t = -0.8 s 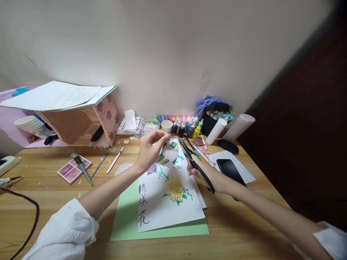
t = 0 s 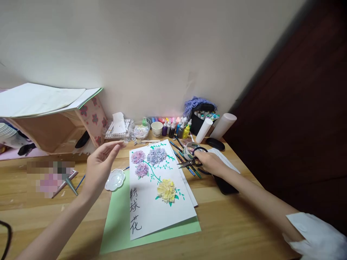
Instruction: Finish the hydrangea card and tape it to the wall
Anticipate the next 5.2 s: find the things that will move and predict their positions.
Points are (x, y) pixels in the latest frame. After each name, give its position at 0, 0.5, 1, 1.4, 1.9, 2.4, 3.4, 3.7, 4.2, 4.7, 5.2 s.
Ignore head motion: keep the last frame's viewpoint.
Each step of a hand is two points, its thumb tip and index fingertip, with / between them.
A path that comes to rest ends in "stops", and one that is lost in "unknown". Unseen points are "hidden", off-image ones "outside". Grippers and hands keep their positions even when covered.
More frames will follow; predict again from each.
black scissors: (194, 162) (210, 188) (207, 194) (207, 194) (207, 194) (207, 194) (207, 194) (207, 194) hidden hidden hidden
portrait hydrangea card with green vines: (158, 186) (158, 186) (158, 186) (158, 186) (160, 187) (157, 176) (146, 66) (127, 70) (108, 77) (99, 103) (82, 116)
landscape hydrangea card with three stemmed flowers: (192, 197) (192, 197) (192, 197) (192, 197) (192, 197) (192, 197) (192, 197) (157, 187) (125, 157) hidden (189, 52)
left hand: (122, 146)/(124, 143) (131, 156)/(138, 156) (152, 160)/(162, 163) (146, 152)/(158, 161) (149, 146)/(147, 148) (146, 133)/(143, 134) (137, 19)/(138, 20) (112, 13)/(113, 18) (98, 20)/(103, 20) (120, 38)/(131, 51) (93, 67)/(109, 80)
right hand: (202, 159)/(197, 160) (207, 188)/(211, 190) (179, 171)/(178, 164) (170, 178)/(166, 180) (198, 156)/(198, 155) (201, 137)/(204, 132) (178, 121)/(179, 110) (164, 148)/(163, 138) (160, 115)/(174, 97) (143, 59)/(128, 31) (171, 32)/outside

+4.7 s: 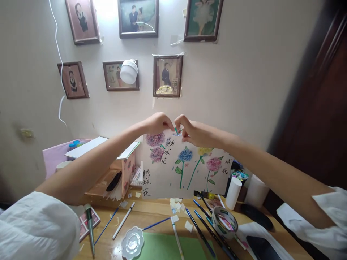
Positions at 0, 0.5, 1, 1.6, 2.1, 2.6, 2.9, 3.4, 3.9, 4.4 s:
portrait hydrangea card with green vines: (155, 162) (142, 169) (132, 183) (163, 169) (159, 162) (161, 165) (165, 166) (174, 160) (178, 160) (183, 156)
landscape hydrangea card with three stemmed flowers: (196, 165) (214, 157) (216, 150) (200, 170) (199, 165) (207, 165) (207, 164) (216, 155) (216, 154) (223, 152)
left hand: (170, 127)/(174, 131) (152, 139)/(158, 145) (146, 147)/(155, 155) (165, 138)/(176, 130) (156, 136)/(165, 134) (157, 138)/(163, 142) (157, 140)/(164, 142) (176, 133)/(175, 135) (183, 133)/(184, 135) (187, 133)/(188, 135)
right hand: (183, 140)/(178, 131) (198, 125)/(193, 112) (199, 124)/(192, 116) (176, 136)/(172, 125) (180, 144)/(184, 131) (188, 143)/(191, 132) (183, 144)/(188, 132) (188, 136)/(191, 125) (196, 125)/(199, 123) (218, 123)/(218, 124)

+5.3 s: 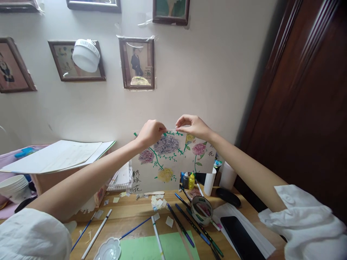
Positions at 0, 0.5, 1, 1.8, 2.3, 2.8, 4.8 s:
roll of clear tape: (202, 210) (202, 210) (202, 210) (202, 210) (202, 210) (202, 210) (199, 179)
portrait hydrangea card with green vines: (159, 160) (162, 160) (163, 142) (161, 146) (158, 151) (155, 156) (137, 222)
landscape hydrangea card with three stemmed flowers: (196, 152) (198, 148) (194, 135) (199, 138) (198, 140) (194, 144) outside
left hand: (165, 130)/(166, 133) (166, 126)/(168, 130) (166, 117)/(167, 119) (165, 116)/(167, 119) (161, 118)/(164, 122) (159, 121)/(163, 124) (131, 192)/(139, 198)
right hand: (176, 130)/(177, 127) (174, 127)/(175, 123) (173, 118)/(171, 113) (173, 118)/(173, 116) (171, 117)/(166, 117) (168, 122)/(167, 126) (211, 188)/(209, 187)

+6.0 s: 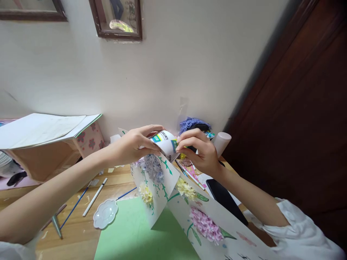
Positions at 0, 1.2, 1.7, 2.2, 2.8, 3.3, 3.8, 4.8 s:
black scissors: (216, 245) (216, 245) (216, 245) (216, 245) (216, 245) (216, 245) (216, 245) (258, 236)
roll of clear tape: (165, 144) (162, 146) (162, 142) (165, 143) (208, 153) (198, 187) (182, 193) (194, 199)
portrait hydrangea card with green vines: (153, 181) (145, 191) (150, 184) (145, 198) (143, 204) (137, 221) (141, 218) (141, 218)
landscape hydrangea card with three stemmed flowers: (209, 224) (210, 227) (215, 219) (232, 217) (222, 211) (184, 192) (186, 198) (186, 198)
left hand: (160, 148)/(164, 157) (158, 148)/(161, 153) (157, 146)/(161, 149) (160, 147)/(164, 150) (151, 157)/(148, 162) (152, 166)/(149, 169) (184, 173)/(184, 168) (193, 179)/(191, 182)
right hand: (179, 148)/(176, 151) (181, 151)/(173, 155) (177, 146)/(171, 150) (181, 153)/(179, 152) (221, 129)/(223, 128) (203, 158)/(200, 161) (190, 169)/(181, 171) (249, 240)/(251, 231)

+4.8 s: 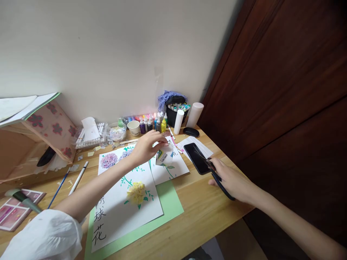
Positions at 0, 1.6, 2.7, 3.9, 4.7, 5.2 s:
black scissors: (213, 170) (208, 147) (239, 148) hidden (149, 167) (149, 167)
roll of clear tape: (165, 155) (184, 148) (219, 143) (205, 141) stops
left hand: (167, 143)/(167, 146) (179, 137)/(179, 140) (158, 107)/(159, 109) (101, 160)/(107, 163) (125, 139)/(128, 138) (128, 138)/(128, 138)
right hand: (209, 176)/(211, 171) (185, 149)/(195, 149) (219, 152)/(225, 153) unknown

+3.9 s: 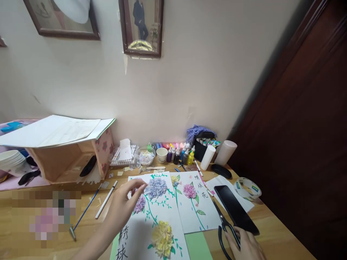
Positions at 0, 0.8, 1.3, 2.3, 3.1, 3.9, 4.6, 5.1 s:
portrait hydrangea card with green vines: (155, 220) (155, 220) (155, 220) (153, 223) (166, 133) (166, 106) stops
landscape hydrangea card with three stemmed flowers: (193, 201) (193, 201) (193, 201) (193, 201) (206, 123) (193, 103) (191, 105) (192, 106)
left hand: (146, 185)/(146, 188) (158, 165)/(159, 165) (161, 165)/(160, 164) (164, 172)/(161, 173) (165, 100)/(163, 100) (170, 81)/(168, 80) (168, 83)/(169, 79) (168, 81)/(170, 77)

